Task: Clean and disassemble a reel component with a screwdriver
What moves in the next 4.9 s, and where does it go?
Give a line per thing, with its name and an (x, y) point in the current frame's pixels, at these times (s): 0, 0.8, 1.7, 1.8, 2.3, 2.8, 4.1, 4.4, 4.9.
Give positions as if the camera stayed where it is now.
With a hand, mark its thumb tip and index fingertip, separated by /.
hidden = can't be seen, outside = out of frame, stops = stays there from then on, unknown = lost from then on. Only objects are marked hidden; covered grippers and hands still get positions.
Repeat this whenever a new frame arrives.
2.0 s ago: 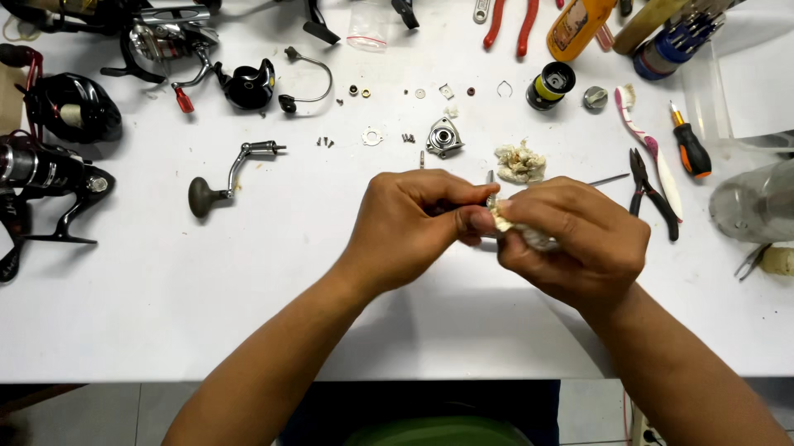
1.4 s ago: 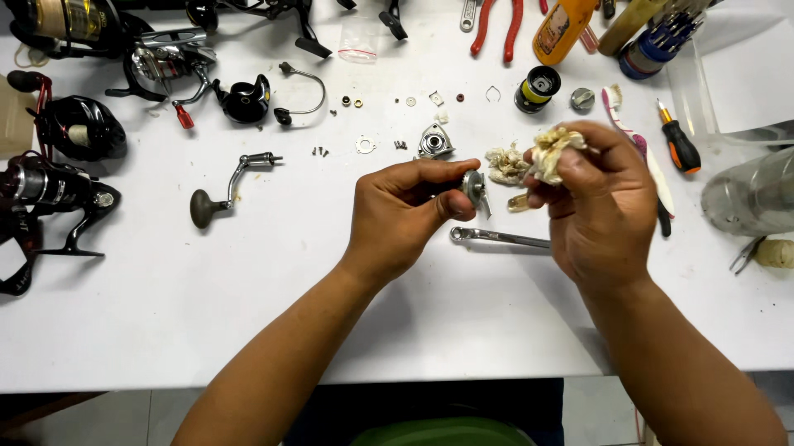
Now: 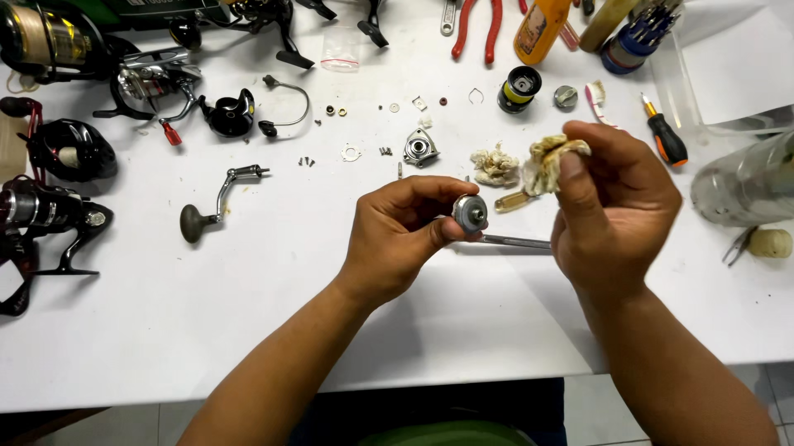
round metal drive gear: (470, 213) (460, 205) (452, 193) (455, 195) (449, 190) (466, 215) (454, 205) (446, 212) (458, 216)
crumpled stained tissue: (550, 164) (481, 209) (478, 197) (477, 196) (464, 192) (464, 192) (476, 213) (464, 215) (550, 161)
left hand: (462, 228)/(469, 189) (453, 202)/(458, 186) (445, 205)/(438, 192) (448, 208)/(441, 196) (443, 202)/(440, 184) (454, 211)/(451, 204) (442, 216)/(440, 208) (434, 214)/(439, 219) (440, 218)/(455, 204)
right hand: (568, 157)/(581, 130) (478, 205)/(482, 192) (485, 200)/(488, 179) (480, 198)/(484, 179) (465, 197)/(470, 174) (474, 186)/(474, 171) (472, 215)/(479, 188) (464, 215)/(467, 199) (565, 155)/(571, 125)

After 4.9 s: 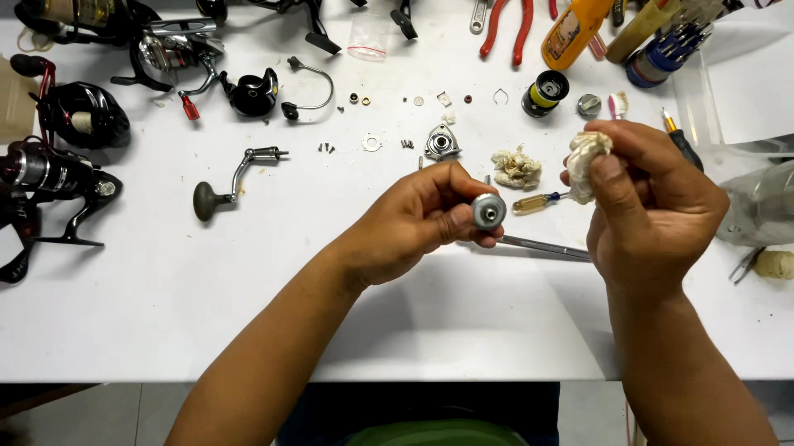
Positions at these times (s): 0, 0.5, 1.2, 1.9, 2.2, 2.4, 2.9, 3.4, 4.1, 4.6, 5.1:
round metal drive gear: (489, 212) (480, 196) (497, 186) (478, 190) (484, 198) (488, 206) (475, 187) (483, 186) (477, 174) (482, 181) (486, 184)
crumpled stained tissue: (586, 164) (503, 193) (520, 212) (524, 201) (521, 210) (520, 213) (517, 219) (526, 215) hidden hidden hidden
left hand: (471, 213)/(485, 200) (475, 209)/(482, 176) (494, 197)/(493, 149) (484, 195)/(475, 154) (486, 208)/(471, 181) (497, 226)/(452, 161) (471, 189)/(426, 120) (483, 200)/(471, 136) (472, 186)/(445, 113) (483, 197)/(442, 114) (485, 200)/(440, 107)
right hand: (604, 158)/(611, 129) (493, 214)/(515, 188) (520, 180)/(506, 172) (504, 202)/(516, 183) (504, 207)/(509, 187) (504, 210)/(502, 191) (481, 206)/(479, 196) (497, 197)/(488, 194) (519, 191)/(516, 185) (500, 202)/(494, 195) (495, 199)/(499, 198)

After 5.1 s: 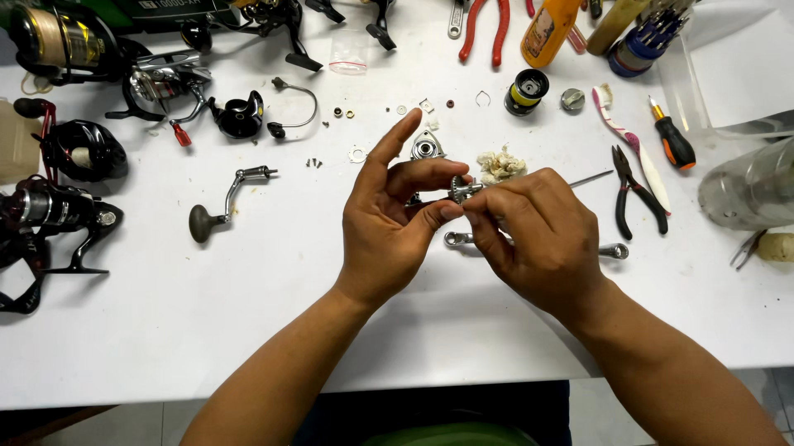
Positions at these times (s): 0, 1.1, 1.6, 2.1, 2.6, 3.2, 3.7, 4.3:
round metal drive gear: (462, 190) (460, 189) (465, 197) (470, 202) (461, 186) (454, 139) (449, 137) (445, 136)
crumpled stained tissue: hidden (527, 184) (524, 199) (515, 210) (519, 205) hidden hidden (535, 200)
black reel body with silver foot: hidden hidden hidden hidden hidden (396, 208) (399, 206) (427, 206)
left hand: (463, 205)/(411, 118) (449, 203)/(413, 116) (453, 208)/(431, 127) (459, 212)/(436, 133) (458, 196)/(457, 166) (420, 242)/(408, 152) (407, 240)/(414, 168) (445, 204)/(446, 159)
right hand: (471, 204)/(475, 203) (530, 192)/(519, 166) (533, 198)/(547, 177) (523, 216)/(534, 196) (460, 216)/(478, 174) (460, 146)/(456, 125) (462, 135)/(453, 121) (505, 221)/(491, 187)

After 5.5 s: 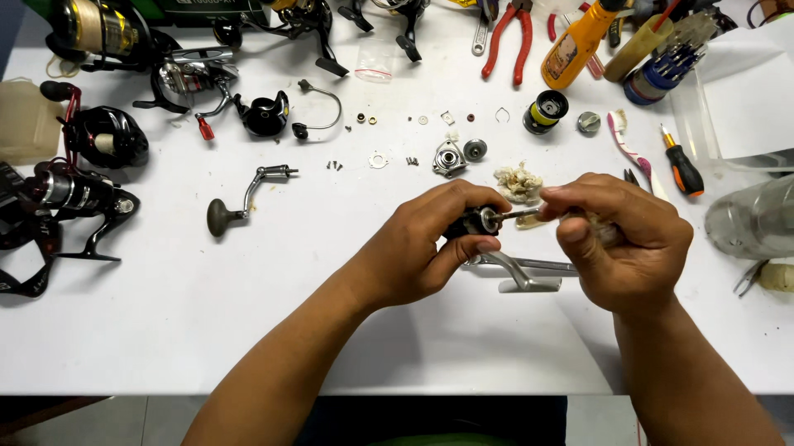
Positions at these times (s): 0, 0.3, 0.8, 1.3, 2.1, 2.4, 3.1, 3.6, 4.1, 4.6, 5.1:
crumpled stained tissue: (598, 227) (585, 227) (588, 214) (574, 200) (581, 177) (588, 165) (574, 186) stops
black reel body with silver foot: (471, 224) (485, 240) (491, 248) (501, 245) (481, 226) (409, 168) (404, 176) (427, 186) (443, 204) (453, 213) (457, 219)
black and orange screwdriver: (682, 167) (682, 167) (682, 167) (682, 167) (682, 167) (682, 167) (670, 155) (679, 157) (676, 103) (563, 175) (529, 170)
left hand: (495, 239)/(503, 212) (517, 270)/(516, 216) (520, 284)/(527, 210) (521, 288)/(526, 199) (507, 265)/(509, 187) (394, 146)/(416, 130) (373, 145)/(406, 135) (401, 161)/(429, 147) (419, 176)/(450, 164) (434, 183)/(453, 181) (442, 187)/(458, 186)
right hand: (565, 224)/(550, 194) (530, 230)/(531, 209) (547, 210)/(548, 201) (550, 196)/(534, 181) (607, 150)/(566, 126) (597, 180)/(567, 149) (681, 163)/(684, 154) (672, 180)/(673, 152) (721, 130)/(712, 106) (579, 173)/(595, 142) (509, 182)/(560, 127)

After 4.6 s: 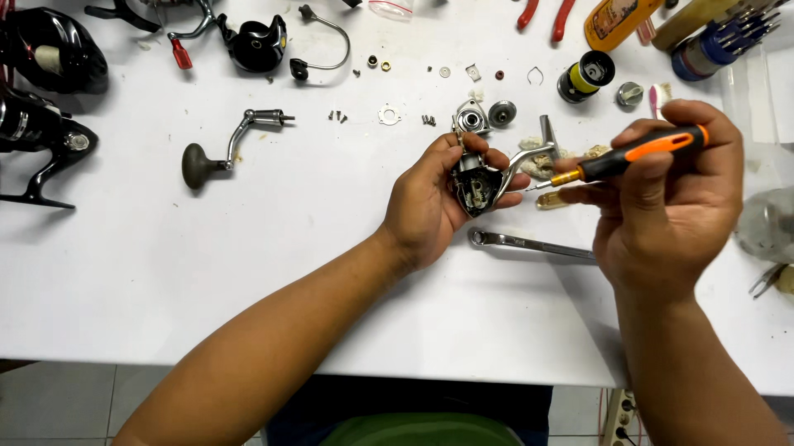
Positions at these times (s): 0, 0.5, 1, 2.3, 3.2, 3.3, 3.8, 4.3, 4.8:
black reel body with silver foot: (476, 186) (480, 193) (480, 191) (478, 190) (476, 193) (477, 194) (477, 196) (477, 196) (488, 206)
black and orange screwdriver: (633, 154) (577, 144) (561, 168) (532, 204) (518, 223) (516, 224) (515, 228) (514, 229) (520, 220)
left hand: (460, 148)/(481, 149) (467, 154)/(486, 155) (467, 153)/(487, 157) (466, 151)/(484, 155) (472, 153)/(485, 159) (471, 153)/(487, 159) (471, 152)/(488, 161) (470, 150)/(487, 161) (478, 157)/(494, 165)
right hand: (655, 153)/(668, 116) (556, 156)/(623, 95) (534, 190)/(604, 125) (483, 210)/(539, 184) (489, 207)/(511, 198) (492, 207)/(511, 199) (492, 206)/(508, 203) (499, 207)/(507, 205) (585, 208)/(555, 202)

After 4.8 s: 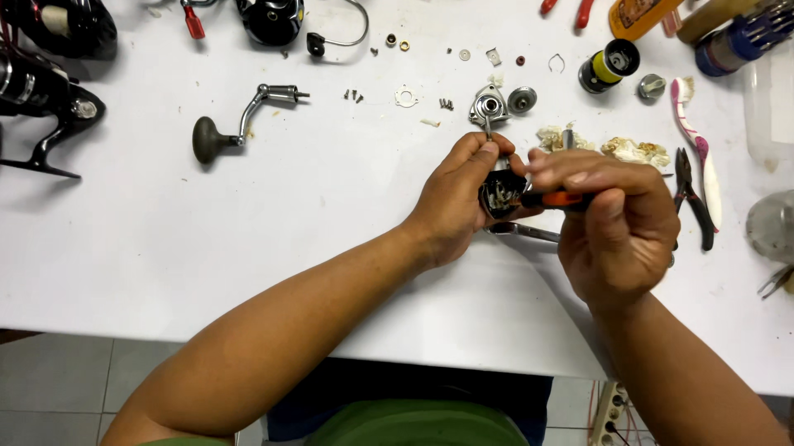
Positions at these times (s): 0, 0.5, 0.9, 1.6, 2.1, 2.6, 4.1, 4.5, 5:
black and orange screwdriver: (558, 198) hidden hidden (555, 215) (547, 195) (550, 196) (549, 197) (549, 192) (554, 197)
left hand: (493, 143)/(509, 151) (492, 149)/(509, 159) (486, 150)/(503, 156) (485, 147)/(503, 157) (478, 144)/(494, 149) (480, 144)/(494, 150) (484, 144)/(499, 155) stops
right hand: (610, 195)/(578, 189) (587, 193)/(570, 205) (586, 197)/(564, 209) (581, 208)/(569, 199) (517, 202)/(569, 169) (541, 205)/(554, 170) (527, 200)/(558, 176) (534, 199)/(555, 170) (534, 201)/(560, 171)

